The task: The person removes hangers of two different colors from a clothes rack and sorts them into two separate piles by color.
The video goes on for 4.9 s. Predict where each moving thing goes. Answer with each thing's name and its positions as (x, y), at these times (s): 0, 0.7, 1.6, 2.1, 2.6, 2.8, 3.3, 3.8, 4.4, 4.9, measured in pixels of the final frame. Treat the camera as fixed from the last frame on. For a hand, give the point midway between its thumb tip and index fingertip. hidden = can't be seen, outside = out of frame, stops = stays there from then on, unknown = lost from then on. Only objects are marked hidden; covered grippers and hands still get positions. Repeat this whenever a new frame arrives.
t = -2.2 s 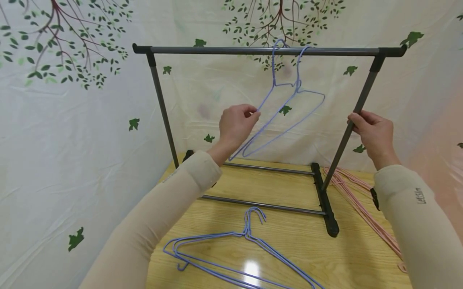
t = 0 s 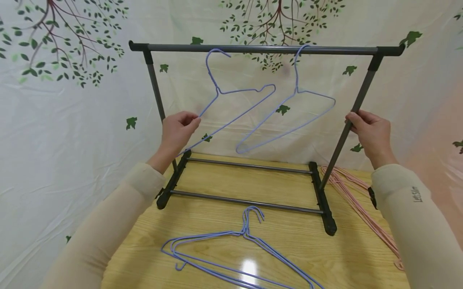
blue wire hanger with notched shoulders: (223, 111) (214, 140) (225, 170) (236, 196) (245, 226) (246, 240) (243, 254) (239, 249) (233, 249) (233, 249)
left hand: (201, 120) (195, 144) (205, 169) (213, 189) (221, 213) (222, 222) (220, 231) (220, 228) (221, 189) (233, 134)

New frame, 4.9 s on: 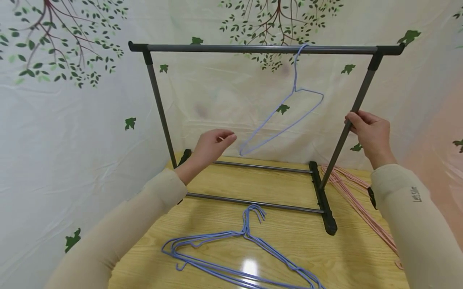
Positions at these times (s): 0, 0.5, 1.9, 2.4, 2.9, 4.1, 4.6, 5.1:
light blue wire hanger: (289, 112) (289, 112) (290, 109) (287, 106) (283, 102) (266, 124) (254, 157) (250, 187)
left hand: (237, 136) (271, 106) (271, 110) (266, 106) (259, 103) (237, 122) (227, 149) (222, 174)

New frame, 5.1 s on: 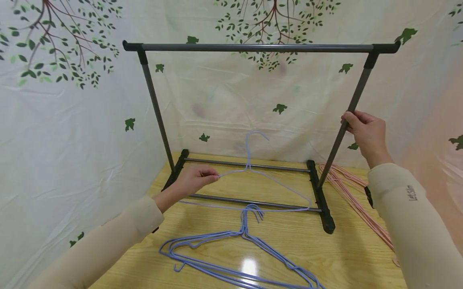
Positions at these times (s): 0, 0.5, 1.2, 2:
light blue wire hanger: (248, 189) (244, 215) (242, 249) (242, 256)
left hand: (220, 178) (215, 199) (216, 229) (220, 233)

